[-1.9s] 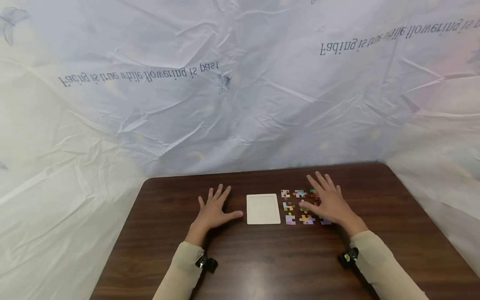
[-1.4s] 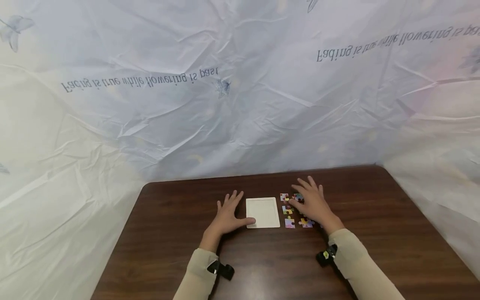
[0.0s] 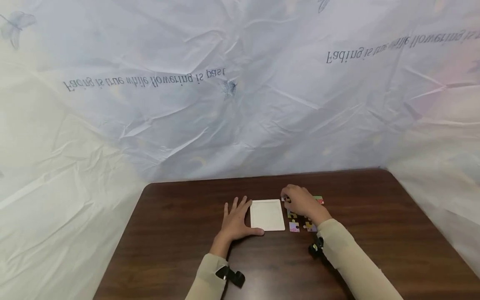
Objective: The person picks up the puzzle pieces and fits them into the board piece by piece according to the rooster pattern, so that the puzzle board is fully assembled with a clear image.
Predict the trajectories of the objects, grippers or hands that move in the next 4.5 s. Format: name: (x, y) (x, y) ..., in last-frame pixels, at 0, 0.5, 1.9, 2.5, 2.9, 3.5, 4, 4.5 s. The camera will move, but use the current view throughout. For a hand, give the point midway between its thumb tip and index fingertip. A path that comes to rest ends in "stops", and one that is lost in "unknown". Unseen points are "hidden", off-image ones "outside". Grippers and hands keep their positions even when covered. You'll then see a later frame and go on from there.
purple and yellow corner puzzle piece: (287, 199) (267, 205) (257, 209) stops
right hand: (284, 203) (265, 211) (257, 213) (259, 215) (274, 204) (302, 198) (307, 202) (307, 203)

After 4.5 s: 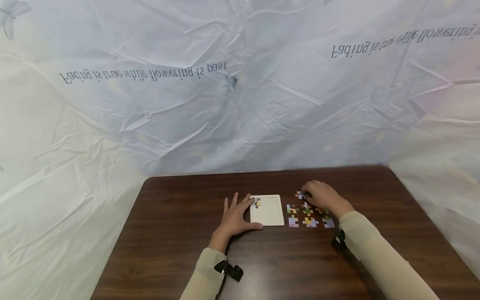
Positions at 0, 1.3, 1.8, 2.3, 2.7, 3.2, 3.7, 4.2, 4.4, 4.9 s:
light blue edge puzzle piece: (302, 195) (297, 193) (290, 193) (281, 194) (275, 198) (268, 200) stops
right hand: (307, 199) (300, 197) (293, 197) (285, 198) (278, 200) (271, 202) (266, 203) stops

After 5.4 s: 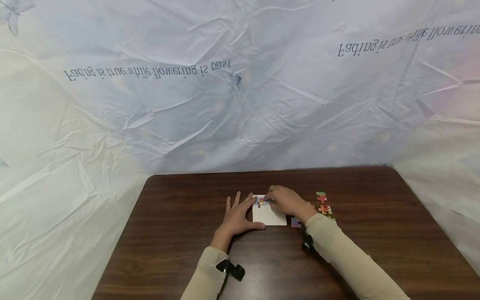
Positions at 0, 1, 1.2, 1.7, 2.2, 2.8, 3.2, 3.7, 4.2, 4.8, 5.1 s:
green and red corner puzzle piece: (322, 197) (322, 197) (322, 197) (320, 195) (320, 196) (320, 196) (319, 195) (318, 194) (316, 195) (304, 196) (296, 196)
right hand: (268, 204) (274, 198) (284, 196) (317, 197) (322, 200) (321, 200) (319, 199) (319, 196) (315, 198) (304, 199) (296, 199)

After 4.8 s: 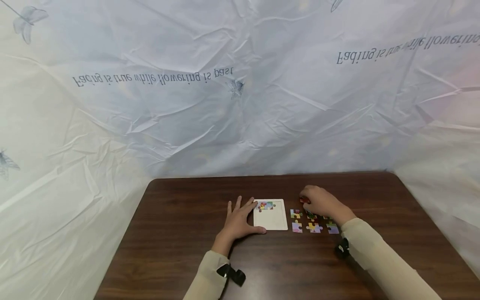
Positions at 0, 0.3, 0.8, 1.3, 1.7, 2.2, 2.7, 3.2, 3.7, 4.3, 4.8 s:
green and red corner puzzle piece: (305, 200) (297, 201) (282, 203) (278, 205) (276, 202) (275, 199) (276, 203) stops
right hand: (305, 203) (297, 203) (282, 207) (279, 209) (276, 207) (274, 204) (276, 207) (277, 211) (278, 202) (299, 217) (301, 215)

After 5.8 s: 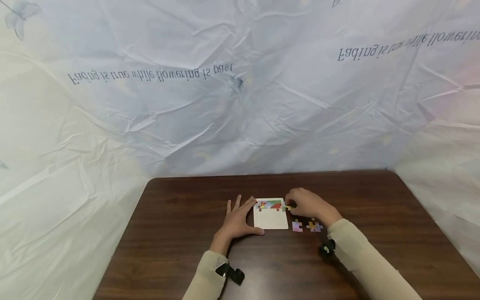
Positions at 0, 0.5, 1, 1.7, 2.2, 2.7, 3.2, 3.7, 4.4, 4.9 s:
blue and yellow edge puzzle piece: (287, 208) (273, 209) (264, 213) (261, 212) stops
right hand: (290, 210) (277, 211) (266, 214) (263, 215) (261, 211) (260, 212) (267, 202) (310, 212) (309, 212) (302, 212)

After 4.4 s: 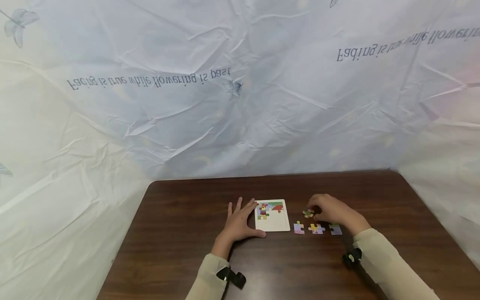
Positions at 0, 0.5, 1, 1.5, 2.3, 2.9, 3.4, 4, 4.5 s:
green multicolored interior puzzle piece: (309, 212) (305, 211) (304, 210) (304, 209) (301, 211) (294, 210) (283, 212) (272, 214) (271, 215)
right hand: (312, 216) (305, 217) (304, 216) (303, 215) (301, 215) (293, 214) (283, 216) (273, 220) (271, 221)

